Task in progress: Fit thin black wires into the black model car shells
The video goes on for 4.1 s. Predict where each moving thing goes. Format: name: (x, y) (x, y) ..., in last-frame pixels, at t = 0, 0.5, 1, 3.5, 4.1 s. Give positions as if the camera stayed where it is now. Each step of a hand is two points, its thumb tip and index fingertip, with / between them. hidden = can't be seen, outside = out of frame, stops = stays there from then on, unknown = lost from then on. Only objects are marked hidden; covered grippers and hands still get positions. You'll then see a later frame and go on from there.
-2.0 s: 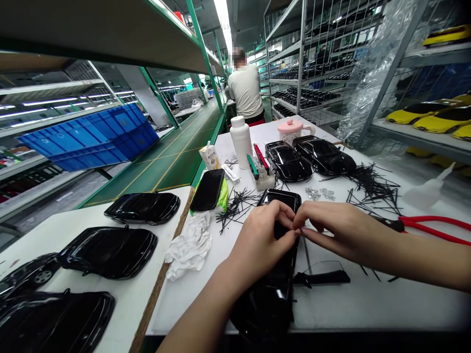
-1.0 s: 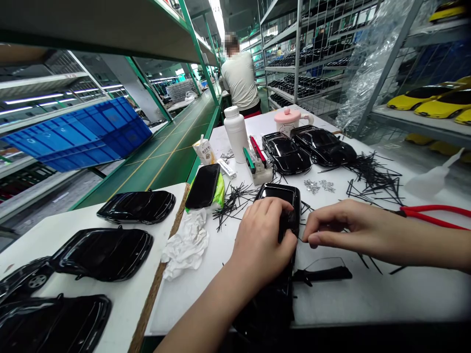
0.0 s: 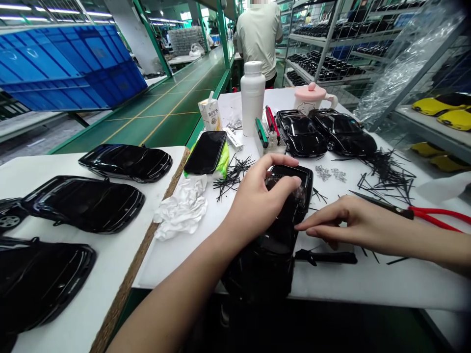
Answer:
thin black wire: (294, 227) (294, 232) (295, 231) (323, 203) (322, 201)
red-handled scissors: (418, 213) (418, 213) (418, 213) hidden (404, 232)
left hand: (294, 178)/(299, 167) (297, 177)/(298, 168) (300, 179)/(303, 172) (309, 204)/(296, 206) (312, 207)/(296, 207)

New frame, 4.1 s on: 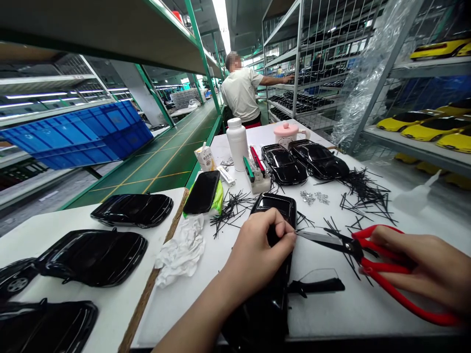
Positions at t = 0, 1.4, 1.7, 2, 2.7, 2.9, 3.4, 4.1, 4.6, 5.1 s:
black model car shell: (265, 275) (270, 261) (268, 268) (266, 267) (266, 266) (266, 267) (266, 268) (268, 260) (266, 264) (264, 270)
thin black wire: (299, 231) (304, 231) hidden hidden hidden hidden hidden (301, 231) (307, 232) (309, 234)
red-handled scissors: (369, 253) (380, 234) stops
white glue squeeze bottle: (415, 199) (405, 191) (356, 208) (314, 223) (314, 230) (314, 230) (315, 232) (402, 189) (403, 199) (403, 199)
black tweezers: (346, 241) (346, 241) (346, 241) (346, 241) (346, 241) (346, 241) (346, 241) (346, 241) (364, 244) (393, 202)
left hand: (293, 237)/(277, 240) (290, 227)/(275, 235) (280, 224)/(269, 229) (283, 224)/(271, 228) (284, 227)/(274, 232) (284, 227)/(273, 231) (285, 229)/(274, 233) (284, 233)/(277, 241) (290, 239)/(282, 244) (295, 239)/(281, 242)
right hand: (370, 266)/(362, 253) (392, 190)/(395, 185) (327, 220)/(332, 215) (292, 232)/(299, 243) (293, 241)/(302, 248) (292, 240)/(303, 249) (294, 243)/(303, 250) (392, 190)/(383, 182) (378, 236)/(380, 236) (361, 229)/(352, 216)

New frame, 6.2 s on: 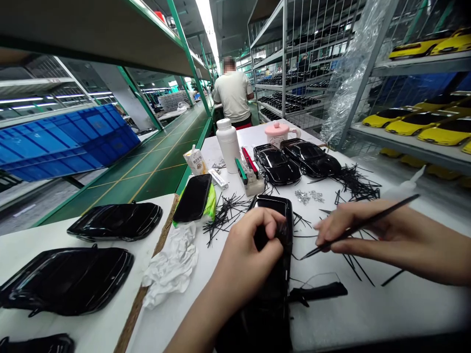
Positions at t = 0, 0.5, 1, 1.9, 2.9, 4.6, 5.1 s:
thin black wire: (292, 255) (289, 264) (289, 256) (290, 254) (290, 256) hidden hidden
black tweezers: (359, 227) (314, 228) (315, 229) (315, 227) (315, 235) hidden (349, 249)
left hand: (275, 242)/(267, 242) (272, 230)/(265, 233) (274, 231)/(269, 233) (276, 231)/(271, 235) (276, 232)/(273, 232) (269, 236)/(270, 237) (276, 241)/(277, 241)
right hand: (331, 251)/(323, 248) (309, 258)/(307, 254) (305, 256)/(302, 254) (306, 253)/(301, 249) (302, 259)/(301, 262) unknown

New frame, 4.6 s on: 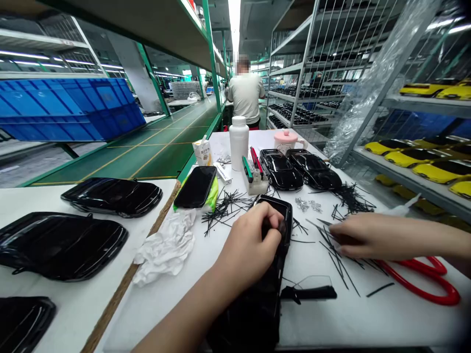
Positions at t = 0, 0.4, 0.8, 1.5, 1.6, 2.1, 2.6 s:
thin metal pin tool: hidden (251, 173) (284, 147) (308, 221) (297, 230) (298, 232) (307, 230)
left hand: (271, 232)/(273, 232) (276, 238)/(279, 237) (281, 240)/(282, 239) (272, 228)/(273, 226) stops

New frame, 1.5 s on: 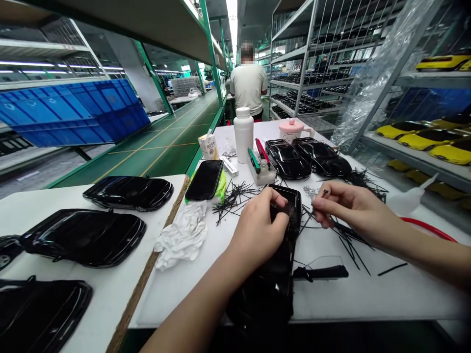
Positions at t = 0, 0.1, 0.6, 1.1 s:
thin metal pin tool: (316, 204) (306, 214) (308, 215) (316, 212)
right hand: (311, 206)/(323, 213) (307, 212)/(317, 218) (303, 215)/(315, 220) (318, 199)/(328, 210)

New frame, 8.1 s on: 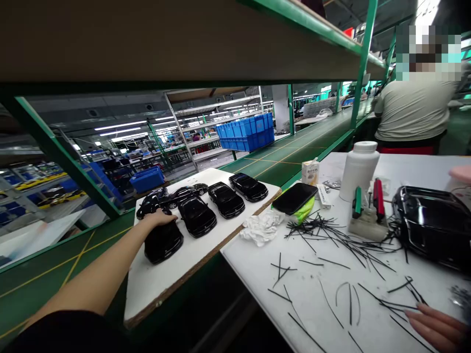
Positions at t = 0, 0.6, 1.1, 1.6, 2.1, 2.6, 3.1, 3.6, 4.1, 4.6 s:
black model car shell: hidden (148, 247) (183, 210) (384, 338) (369, 320) (378, 329) (368, 325) (352, 304) (375, 315) (371, 316)

